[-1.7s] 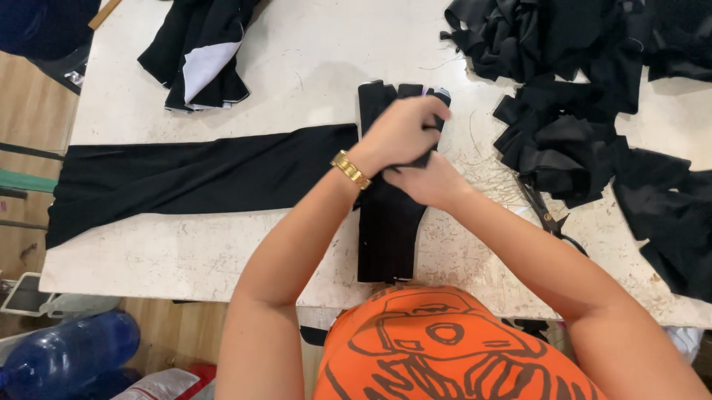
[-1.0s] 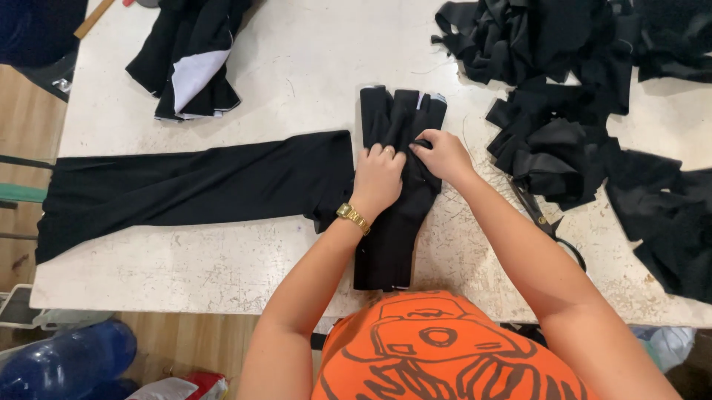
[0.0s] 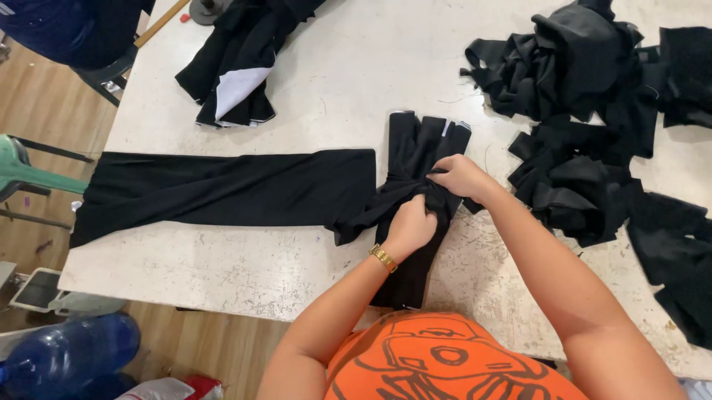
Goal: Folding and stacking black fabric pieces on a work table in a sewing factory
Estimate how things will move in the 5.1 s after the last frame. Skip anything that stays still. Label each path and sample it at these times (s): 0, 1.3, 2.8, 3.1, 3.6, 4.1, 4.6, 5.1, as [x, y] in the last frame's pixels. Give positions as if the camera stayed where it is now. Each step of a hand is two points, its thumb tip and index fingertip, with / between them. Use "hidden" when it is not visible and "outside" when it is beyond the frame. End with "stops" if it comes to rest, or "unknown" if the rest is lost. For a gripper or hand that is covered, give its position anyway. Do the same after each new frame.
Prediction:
black fabric tie strip: [409, 191] [424, 185] [425, 183] [423, 190] [427, 184] [431, 185] [420, 200] [417, 202]
left hand: [429, 215]/[427, 206] [424, 213]/[419, 202] [429, 216]/[422, 206] [433, 228]/[414, 202] [439, 211]/[426, 199] [422, 191]/[419, 200] [361, 210]/[350, 221] [349, 209]/[346, 215]
right hand: [430, 179]/[428, 175] [438, 198]/[444, 176] [439, 178]/[442, 178] [444, 193]/[438, 185] [442, 180]/[440, 178] [449, 168]/[460, 177] [476, 173]/[493, 187] [500, 172]/[520, 186]

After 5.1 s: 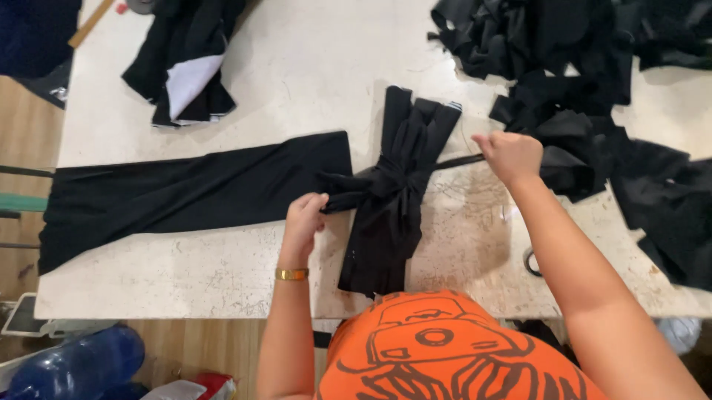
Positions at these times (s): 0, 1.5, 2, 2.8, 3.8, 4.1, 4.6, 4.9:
bundle of folded black fabric pieces: [394, 191] [409, 197] [400, 194] [415, 192] [406, 196] [398, 192] [398, 192] [402, 181]
black fabric tie strip: [396, 181] [424, 169] [414, 176] [414, 176] [413, 174] [401, 169] stops
left hand: [326, 197]/[324, 203] [415, 170]/[418, 166] [424, 185]/[416, 162] [425, 164]/[427, 170] [401, 165]/[406, 162] [393, 158]/[408, 157] [388, 149]/[396, 162] [342, 150]/[349, 174]
right hand: [478, 138]/[499, 151] [428, 192]/[436, 189] [407, 200]/[412, 192] [442, 173]/[437, 175] [424, 179]/[403, 152] [417, 181]/[401, 157] [444, 143]/[433, 143] [466, 135]/[463, 145]

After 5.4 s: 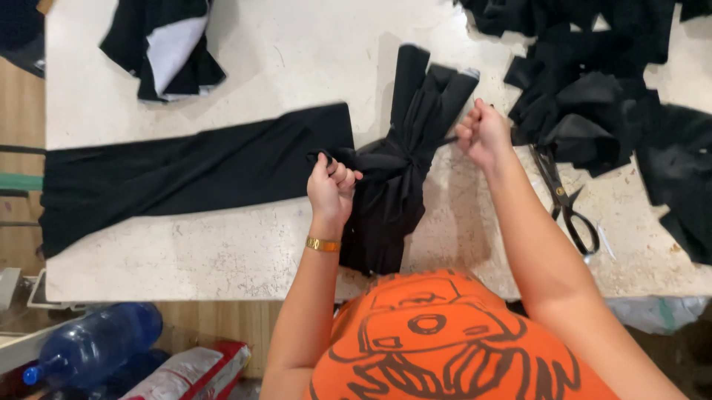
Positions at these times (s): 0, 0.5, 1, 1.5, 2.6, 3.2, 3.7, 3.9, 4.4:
bundle of folded black fabric pieces: [400, 167] [413, 163] [411, 166] [410, 166] [401, 166] [410, 165] [410, 159] [411, 154] [408, 164]
black fabric tie strip: [392, 161] [417, 142] [422, 121] [403, 114] [410, 140] [402, 145] [395, 150] [399, 150] [402, 163]
left hand: [323, 152]/[330, 175] [417, 158]/[410, 105] [400, 132]/[405, 129] [425, 145]/[418, 149] [409, 147]/[416, 129] [408, 148]/[411, 140] [416, 156]/[411, 154] [397, 168]/[387, 179] [416, 227]/[369, 153]
right hand: [478, 99]/[478, 115] [414, 139]/[420, 149] [451, 112]/[442, 112] [400, 123]/[405, 127] [422, 152]/[427, 149] [425, 141]/[404, 123] [418, 141]/[423, 130] [450, 131]/[448, 122] [449, 137]/[452, 107]

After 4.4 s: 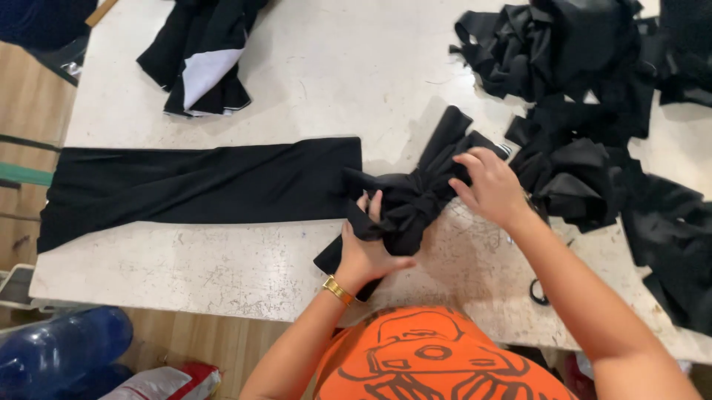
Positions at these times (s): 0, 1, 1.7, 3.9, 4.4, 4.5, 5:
bundle of folded black fabric pieces: [412, 202] [253, 28] [239, 64] stops
black fabric tie strip: [406, 200] hidden [271, 115] stops
pile of small black fabric pieces: [570, 167] [570, 167] [546, 150] [445, 150] stops
sheer black fabric strip: hidden hidden hidden [674, 180] [637, 181] [638, 183] [646, 170]
left hand: [415, 262]/[379, 188] [267, 92]/[222, 68] [342, 230]/[320, 201] [314, 247]/[302, 227] [321, 234]/[307, 219] [323, 232]/[310, 217] [344, 211]/[335, 194]
right hand: [453, 182]/[458, 155] [570, 227]/[597, 212] [541, 184]/[584, 129] outside [655, 210]/[655, 206] [670, 203]/[670, 201] unknown

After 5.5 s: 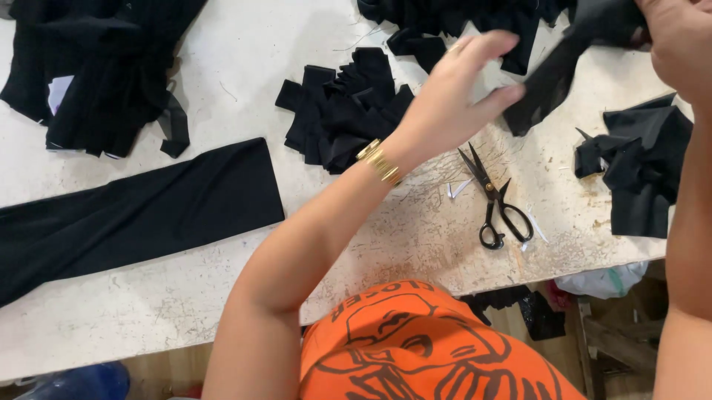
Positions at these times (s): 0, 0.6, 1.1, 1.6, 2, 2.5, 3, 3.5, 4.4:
sheer black fabric strip: [562, 64] [547, 67] [400, 56] [321, 203] [326, 200] [285, 238] [226, 249] [196, 266] [344, 288]
long tapered black fabric strip: hidden hidden [525, 151] [525, 151] [525, 151] [525, 151] [538, 153] [545, 144] [366, 246]
left hand: [520, 87]/[515, 40] [513, 21]/[499, 20] [346, 44]/[357, 25] [218, 217]/[213, 218] [349, 215]/[314, 207] [195, 203]/[230, 195] [185, 247]/[182, 231] [144, 259]/[156, 243] [380, 252]/[377, 270]
right hand: [655, 2]/outside [694, 41]/[687, 11] [414, 144]/[410, 134] [411, 187]/[404, 184] [379, 201]/[377, 190] [536, 189]/[533, 170] [624, 163]/[617, 159] [625, 129]/[619, 117] [361, 291]/[319, 232]

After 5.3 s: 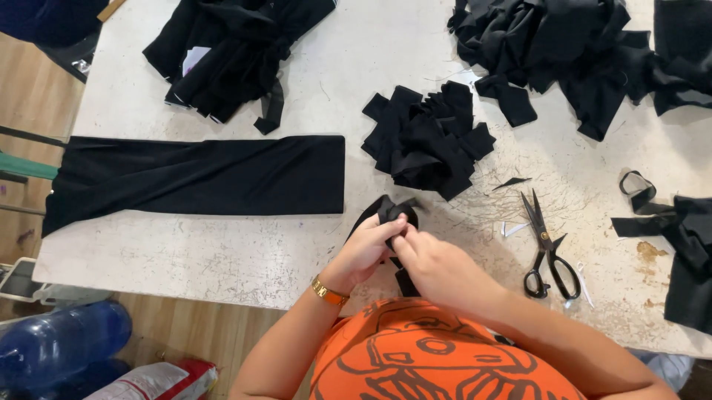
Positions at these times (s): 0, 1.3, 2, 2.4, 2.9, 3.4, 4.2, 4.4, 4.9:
sheer black fabric strip: [384, 213] [429, 258] [425, 259] [421, 246] [431, 238] [429, 233] [428, 241] [425, 241] [405, 215]
long tapered black fabric strip: [403, 222] [443, 261] [440, 260] [434, 250] [437, 247] [436, 242] [436, 249] [436, 253] [447, 260]
left hand: [402, 221]/[403, 226] [420, 247]/[429, 239] [414, 231]/[434, 200] [410, 214]/[416, 201] [427, 212]/[430, 207] [427, 200]/[427, 206] [425, 211]/[423, 215] [415, 209]/[416, 216] [391, 206]/[390, 212]
right hand: [413, 258]/[395, 232] [430, 229]/[428, 226] [424, 226]/[424, 222] [419, 223]/[423, 207] [442, 206]/[435, 208] [443, 203]/[434, 193] [433, 207]/[424, 209] [423, 232]/[424, 206] [445, 235]/[438, 232]

